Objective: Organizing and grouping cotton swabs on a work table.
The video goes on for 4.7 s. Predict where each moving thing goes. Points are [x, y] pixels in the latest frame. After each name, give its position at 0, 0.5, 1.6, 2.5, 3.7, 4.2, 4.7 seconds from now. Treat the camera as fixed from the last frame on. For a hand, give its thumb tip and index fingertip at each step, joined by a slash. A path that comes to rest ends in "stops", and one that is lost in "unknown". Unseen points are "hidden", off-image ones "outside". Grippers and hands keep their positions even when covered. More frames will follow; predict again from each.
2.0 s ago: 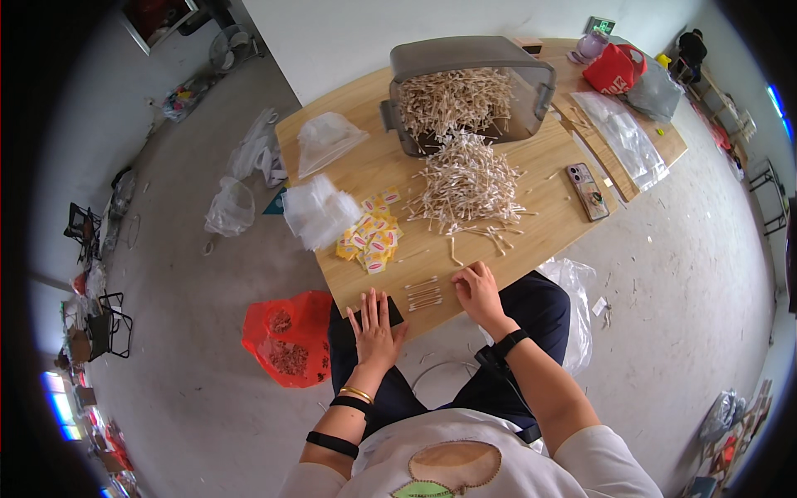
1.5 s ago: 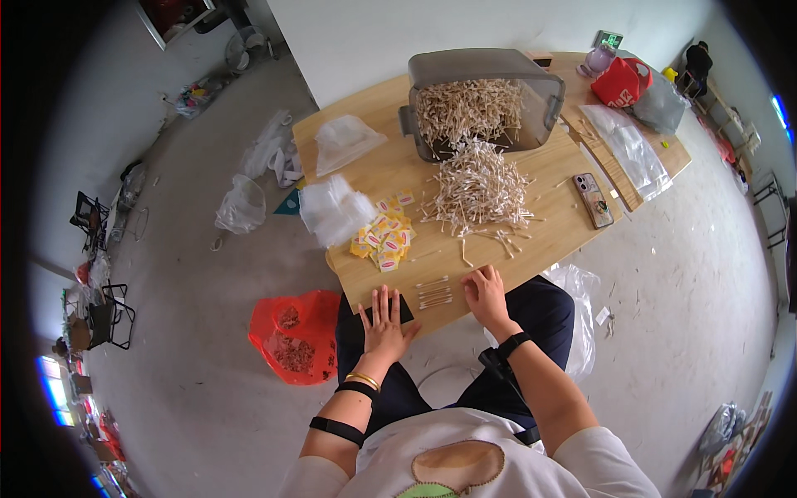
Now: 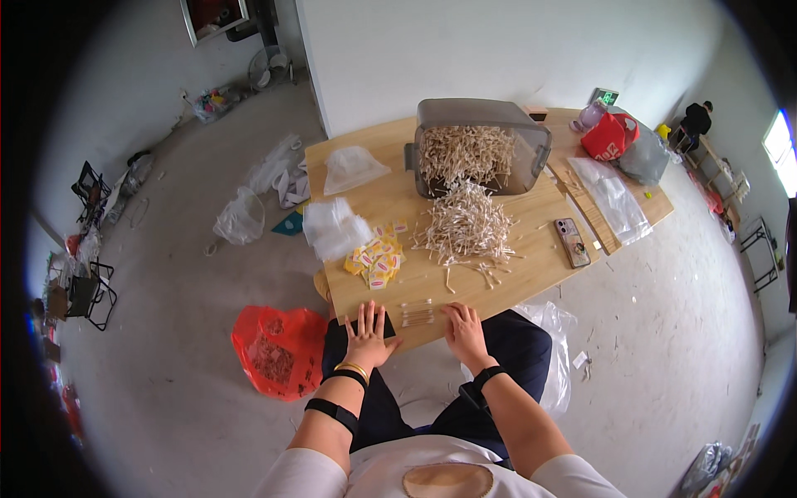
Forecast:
single cotton swab: [448, 280] [448, 280] [448, 280] [448, 280] [448, 280] [440, 287] [524, 272]
right hand: [450, 325]/[446, 309] [451, 331]/[445, 311] [458, 301]/[462, 300] [417, 298]/[417, 298] [450, 316]/[451, 311] [450, 301]/[453, 296] [527, 286]/[528, 286]

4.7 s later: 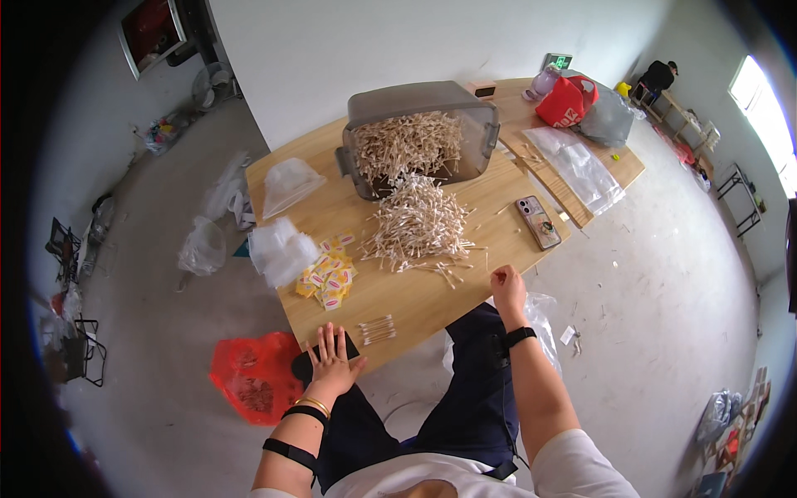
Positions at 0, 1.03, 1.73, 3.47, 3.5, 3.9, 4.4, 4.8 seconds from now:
row of cotton swabs: [377, 330] [377, 330] [388, 331] [393, 324] stops
right hand: [495, 277]/[496, 277] [416, 322]/[416, 318] [411, 288]/[411, 284] [420, 296]/[421, 288] [417, 297]/[417, 289] [404, 299]/[399, 291] [386, 306]/[381, 293] [418, 306]/[414, 293]

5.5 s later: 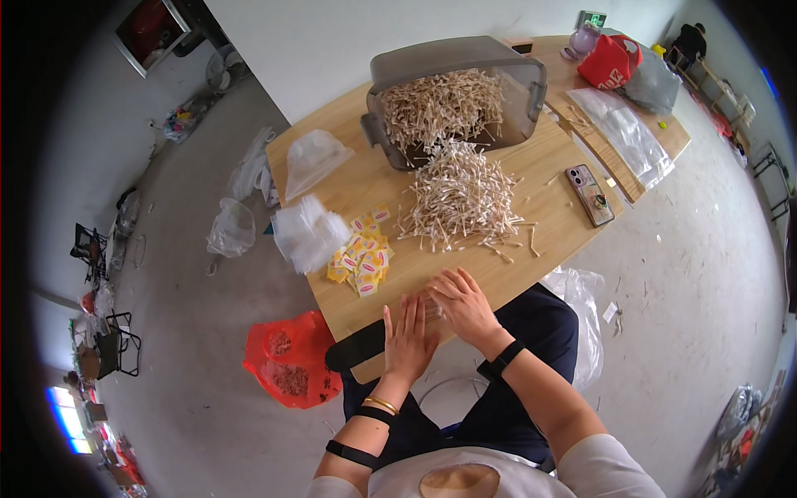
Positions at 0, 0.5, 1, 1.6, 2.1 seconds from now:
left hand: [438, 335]/[419, 300] [431, 332]/[407, 297] [432, 326]/[398, 295] [324, 257]/[302, 246] [293, 246]/[286, 253]
right hand: [445, 307]/[432, 287] [436, 324]/[437, 290] [421, 329]/[426, 291] unknown

